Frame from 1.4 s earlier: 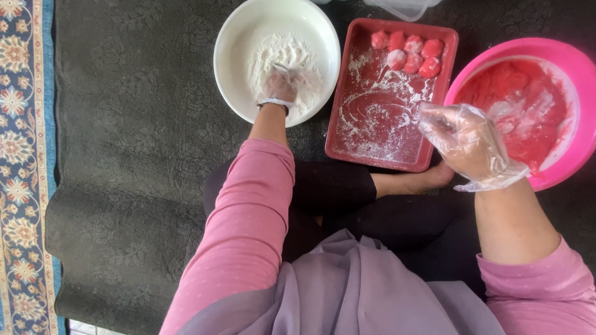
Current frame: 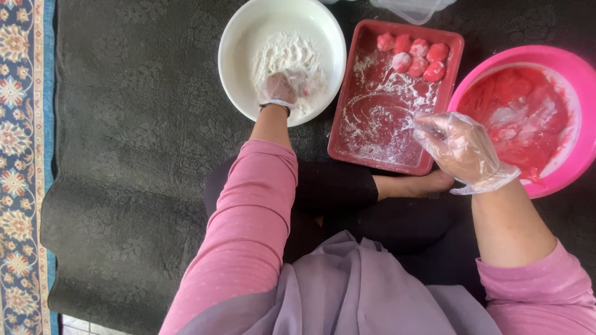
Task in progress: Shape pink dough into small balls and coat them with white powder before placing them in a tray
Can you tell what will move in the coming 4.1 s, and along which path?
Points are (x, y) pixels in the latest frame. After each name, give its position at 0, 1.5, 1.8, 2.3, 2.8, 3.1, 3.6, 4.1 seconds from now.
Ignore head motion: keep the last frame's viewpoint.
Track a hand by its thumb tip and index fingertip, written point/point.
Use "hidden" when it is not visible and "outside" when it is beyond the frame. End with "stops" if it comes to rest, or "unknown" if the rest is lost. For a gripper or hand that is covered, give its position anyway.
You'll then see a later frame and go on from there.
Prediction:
left hand: (293, 80)/(298, 74) (296, 99)/(310, 96) (307, 85)/(313, 83) (295, 78)/(268, 55) (245, 52)/(234, 42) (245, 50)/(236, 43) (245, 49)/(239, 39) (244, 49)/(242, 39)
right hand: (419, 133)/(418, 119) (415, 135)/(413, 120) (415, 135)/(411, 123) (395, 94)/(388, 86) (383, 60)/(387, 38) (379, 60)/(384, 49) (379, 63)/(382, 48) (376, 67)/(382, 60)

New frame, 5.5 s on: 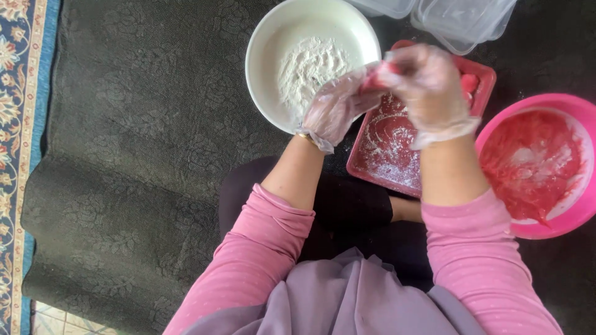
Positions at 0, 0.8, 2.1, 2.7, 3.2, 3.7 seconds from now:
pink dough ball: (387, 72) (357, 91) hidden hidden hidden hidden
left hand: (360, 77)/(373, 68) (335, 78)/(338, 79) (302, 65)/(303, 62) (315, 71)/(308, 56) (312, 78)/(310, 63) (316, 67)/(304, 57)
right hand: (378, 71)/(379, 81) (352, 86)/(354, 90) (348, 104)/(359, 113) (337, 107)/(329, 95) (348, 102)/(350, 107) (338, 119)/(335, 111)

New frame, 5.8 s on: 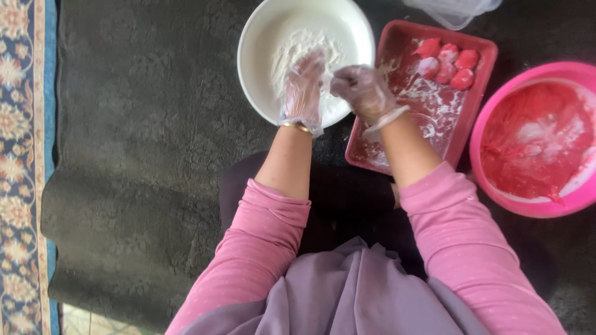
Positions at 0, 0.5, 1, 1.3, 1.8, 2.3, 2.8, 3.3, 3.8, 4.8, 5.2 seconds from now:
pink dough ball: hidden (397, 108) (421, 137) (427, 130) (430, 137) (435, 137) (423, 145) (415, 139) (409, 134) (434, 110) hidden
left hand: (313, 68)/(322, 52) (391, 122)/(389, 109) (422, 148)/(423, 129) (431, 144)/(433, 130) (420, 133)/(422, 123) (430, 138)/(427, 122) (435, 145)/(434, 133) (421, 134)/(422, 122) (426, 144)/(422, 124) (410, 125)/(404, 119) (420, 132)/(412, 128)
right hand: (332, 83)/(331, 83) (393, 133)/(389, 119) (421, 160)/(422, 148) (423, 152)/(422, 133) (431, 154)/(437, 137) (435, 149)/(441, 141) (426, 150)/(427, 134) (431, 148)/(425, 126) (455, 145)/(456, 120) (428, 115)/(426, 110) (442, 100)/(442, 100)

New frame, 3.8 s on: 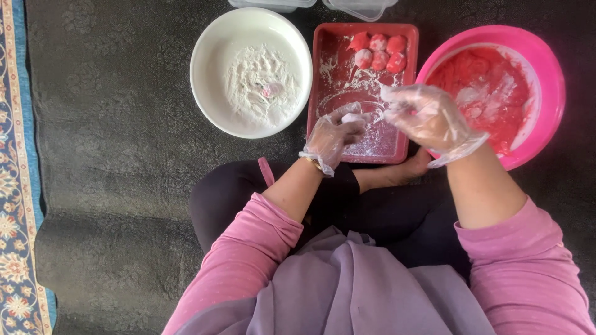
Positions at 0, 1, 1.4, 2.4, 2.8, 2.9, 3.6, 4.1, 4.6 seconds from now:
pink dough ball: (352, 119) (377, 94) hidden hidden (395, 81) stops
left hand: (367, 124)/(362, 107) (350, 110)/(346, 106) (361, 114)/(356, 113) (356, 115)/(356, 114) (354, 114)/(355, 113) (354, 114)/(355, 113) (354, 114)/(355, 114) (354, 114)/(354, 113) (349, 109)/(349, 110)
right hand: (384, 118)/(379, 95) (372, 99)/(370, 96) (387, 84)/(388, 85) (368, 58)/(369, 51) (401, 74)/(385, 62) (397, 76)/(382, 74) (385, 83)/(382, 82) (390, 76)/(378, 75) (346, 77)/(344, 79)

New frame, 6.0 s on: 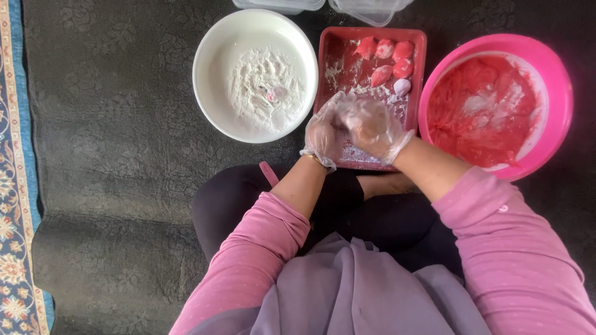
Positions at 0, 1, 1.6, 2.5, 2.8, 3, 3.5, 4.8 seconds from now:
pink dough ball: (352, 114) (340, 113) (343, 118) hidden hidden hidden hidden (371, 62)
pink dough ball: (382, 75) (382, 75) (382, 75) (382, 75) (382, 75) (382, 75) (382, 75) (391, 67)
left hand: (338, 106)/(343, 97) (325, 88)/(350, 97) (331, 89)/(351, 101) (335, 92)/(346, 101) (343, 97)/(350, 103) (346, 99)/(351, 104) (349, 100)/(353, 104) (353, 105)/(350, 101)
right hand: (339, 115)/(339, 112) (360, 103)/(351, 106) (346, 136)/(343, 125) (364, 107)/(359, 107) (385, 88)/(378, 77) (393, 91)/(397, 87) (385, 70)/(388, 70) (385, 70)/(383, 56)

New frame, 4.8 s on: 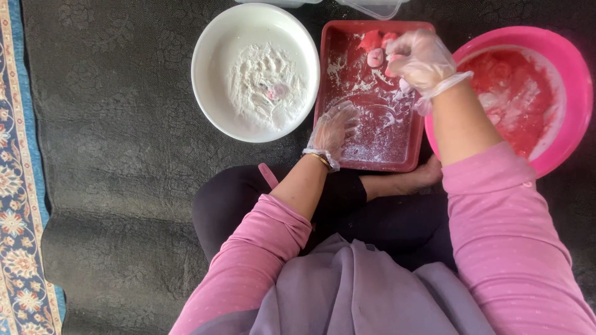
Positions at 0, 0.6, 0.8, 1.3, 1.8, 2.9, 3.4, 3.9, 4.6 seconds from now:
pink dough ball: (394, 67) (360, 105) (360, 116) (360, 143) hidden hidden hidden hidden hidden
left hand: (354, 107)/(352, 102) (341, 96)/(363, 89) (338, 97)/(353, 92) (359, 131)/(364, 126) (294, 106)/(298, 85) (305, 89)/(289, 94) (308, 97)/(303, 95) (297, 95)/(287, 100) (280, 81)/(281, 79)
right hand: (388, 71)/(386, 55) (358, 99)/(351, 91) (348, 129)/(334, 101) (352, 149)/(365, 138) (367, 161)/(369, 138) (365, 164)/(366, 140) (366, 164)/(367, 141) (366, 164)/(367, 140) (363, 159)/(364, 138)

